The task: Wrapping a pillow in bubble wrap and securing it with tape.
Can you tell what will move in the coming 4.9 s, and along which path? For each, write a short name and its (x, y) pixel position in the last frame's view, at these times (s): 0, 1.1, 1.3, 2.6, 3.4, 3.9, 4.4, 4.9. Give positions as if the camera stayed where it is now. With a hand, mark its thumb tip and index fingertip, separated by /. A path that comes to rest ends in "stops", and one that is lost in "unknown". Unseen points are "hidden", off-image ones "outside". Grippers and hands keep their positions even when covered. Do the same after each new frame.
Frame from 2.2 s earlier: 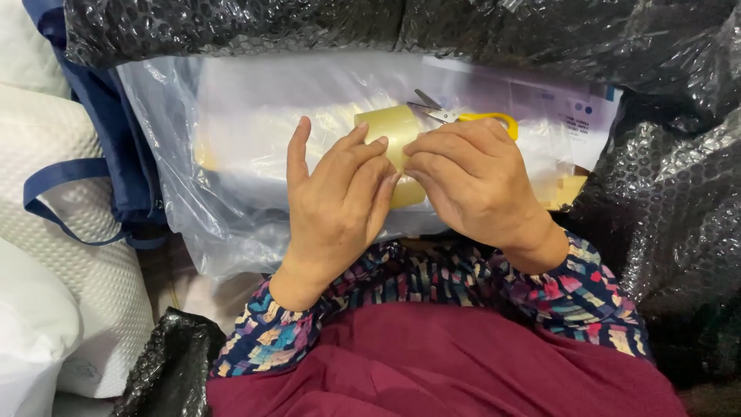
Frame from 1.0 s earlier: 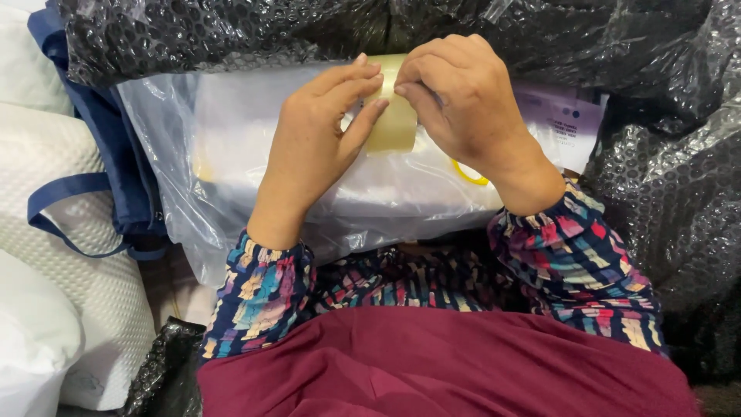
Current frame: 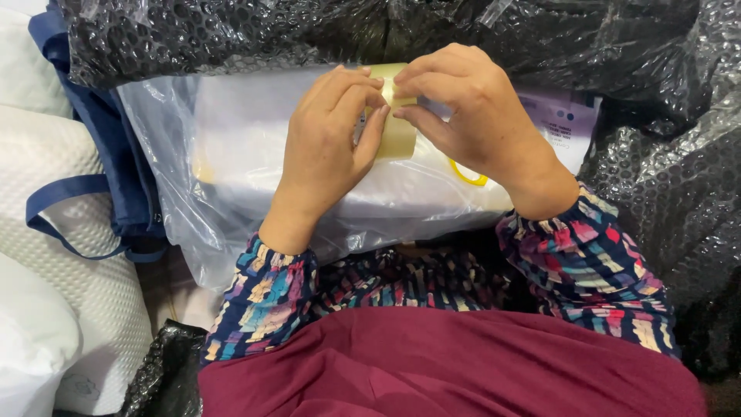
roll of clear packing tape: (389, 111) (373, 96) (374, 98) (383, 108) (381, 121) (387, 115) (379, 115) (381, 119)
yellow-handled scissors: (464, 170) (464, 170) (464, 170) (464, 170) (464, 170) (464, 170) (444, 131) (444, 132)
left hand: (385, 112)/(379, 109) (379, 121)/(374, 121) (380, 122)/(374, 123) (383, 117)/(370, 118) (378, 133)/(376, 92) (376, 131)/(377, 127) (370, 129)/(386, 109) (364, 130)/(384, 107)
right hand: (403, 114)/(401, 98) (394, 115)/(396, 115) (397, 115)/(395, 112) (403, 109)/(397, 102) (399, 114)/(389, 107) (407, 87)/(397, 90) (459, 146)/(464, 129) (468, 154)/(473, 148)

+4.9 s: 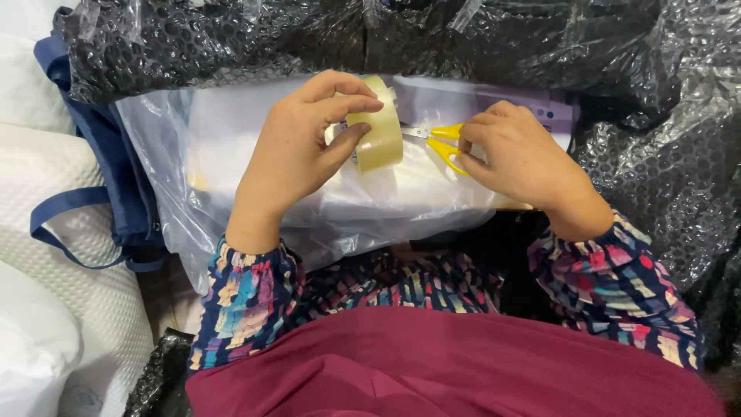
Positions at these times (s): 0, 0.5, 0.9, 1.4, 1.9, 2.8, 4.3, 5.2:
roll of clear packing tape: (376, 124) (372, 126) (371, 134) (378, 138) (381, 144) (382, 144) (388, 145) (396, 158)
yellow-handled scissors: (440, 138) (469, 121) (458, 114) (459, 110) (456, 111) (457, 111) (443, 115) (447, 128)
left hand: (360, 135)/(379, 112) (371, 114)/(348, 121) (368, 115)/(388, 102) (376, 119)/(399, 106) (375, 123)/(404, 109) (377, 127)/(404, 110) (369, 140)/(421, 88) (385, 134)/(432, 49)
right hand: (464, 159)/(469, 154) (493, 158)/(474, 111) (488, 150)/(468, 100) (490, 133)/(471, 95) (491, 132)/(467, 92) (495, 127)/(471, 95) (491, 136)/(458, 95) (462, 169)/(453, 136)

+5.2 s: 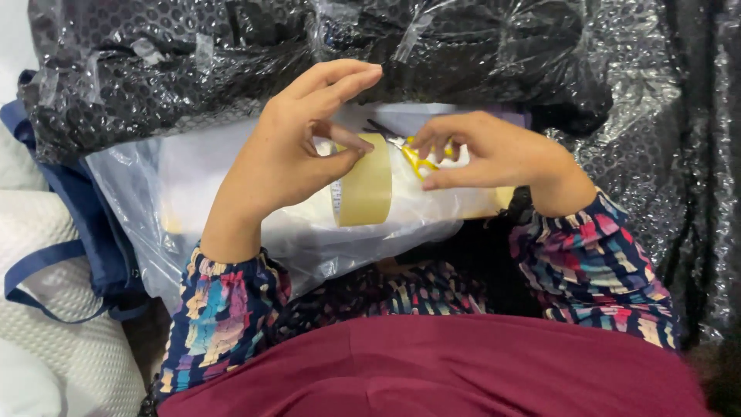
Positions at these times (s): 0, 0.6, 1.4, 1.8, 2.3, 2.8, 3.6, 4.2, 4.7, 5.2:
roll of clear packing tape: (362, 180) outside outside outside outside outside hidden hidden hidden hidden
yellow-handled scissors: (411, 151) (410, 72) stops
pillow in black bubble wrap: (318, 52) (318, 52) (318, 52) (318, 52) outside outside outside outside outside outside
left hand: (352, 159)/(382, 79) outside outside outside outside outside (361, 60)/outside (339, 71)/outside (384, 68)/outside (366, 20)/outside
right hand: (432, 187)/(421, 158) outside outside outside outside outside outside outside outside outside

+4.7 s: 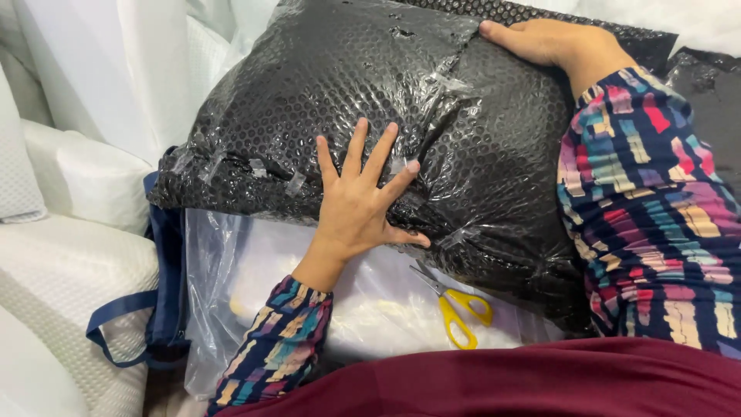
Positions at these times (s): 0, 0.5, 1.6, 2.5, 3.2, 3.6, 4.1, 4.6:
pillow in black bubble wrap: (388, 139) (406, 138) (403, 158) (385, 161) (427, 158) (423, 137) (427, 125) (432, 106)
small strip of clear tape: (403, 166) (378, 133) (309, 155) hidden (432, 67) (470, 76) (476, 77) (517, 82)
left hand: (434, 243)/(425, 159) (423, 209)/(390, 128) (310, 151)/(249, 147) (278, 138)/(226, 75) (434, 137)/(432, 64) (469, 142)/(481, 72) (485, 146)/(481, 74) (504, 120)/(521, 76)
right hand: (487, 24)/(500, 38) (501, 30)/(510, 31) (508, 67)/(509, 77) (494, 146)/(483, 137) (517, 160)/(524, 146) (533, 106)/(543, 67) (533, 101)/(531, 97) (532, 106)/(520, 94)

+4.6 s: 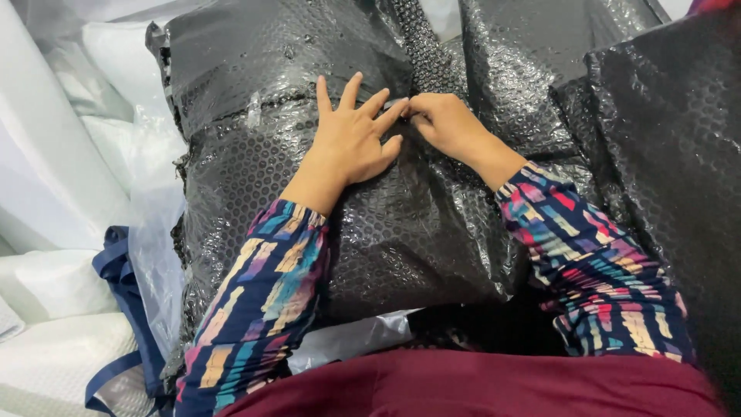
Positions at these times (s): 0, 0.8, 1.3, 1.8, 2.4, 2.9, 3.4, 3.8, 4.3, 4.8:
small strip of clear tape: (397, 105) (410, 100) (403, 82) (392, 85) (374, 94) (374, 91) (376, 94) stops
left hand: (397, 138)/(401, 100) (402, 139)/(414, 103) (403, 140)/(395, 103) (399, 133)/(373, 97) (401, 136)/(380, 105) (403, 137)/(381, 103) (403, 137)/(377, 105) (402, 137)/(382, 100) (404, 139)/(385, 99) (401, 138)/(381, 90)
right hand: (419, 120)/(406, 114) (415, 94)/(413, 76) (420, 75)/(420, 63) (401, 85)/(397, 76) (381, 91)/(375, 91) (380, 95)/(372, 92) (377, 102)/(369, 72) (382, 88)/(376, 64) (385, 73)/(384, 56) (390, 86)/(388, 85)

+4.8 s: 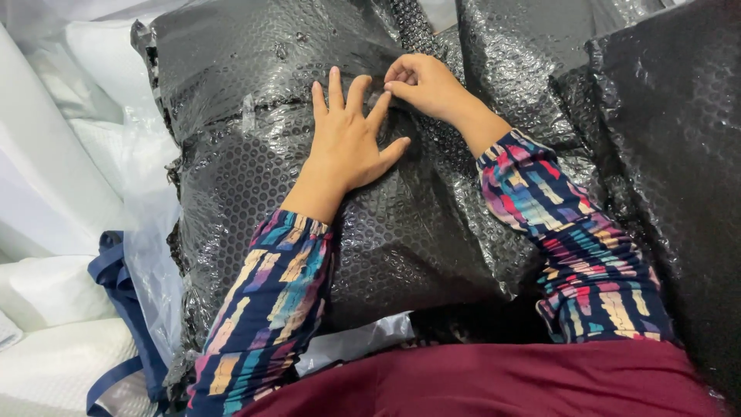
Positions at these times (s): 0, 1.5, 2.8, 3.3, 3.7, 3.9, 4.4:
pillow in black bubble wrap: (322, 145) (337, 158) (349, 80) (309, 152) (301, 205) (295, 190) (300, 176)
small strip of clear tape: (382, 100) (391, 110) hidden (364, 163) (358, 192) (358, 190) (384, 198)
left hand: (405, 140)/(383, 93) (220, 130)/(192, 145) (257, 57)/(226, 25) (214, 241)/(159, 217) (196, 290)/(155, 287) (197, 292)/(165, 283) (205, 295)/(183, 283)
right hand: (392, 89)/(390, 87) (391, 102)/(392, 114) (404, 136)/(394, 138) (379, 178)/(381, 194) (428, 198)/(432, 204) (391, 203)/(379, 188) (469, 48)/(476, 58)

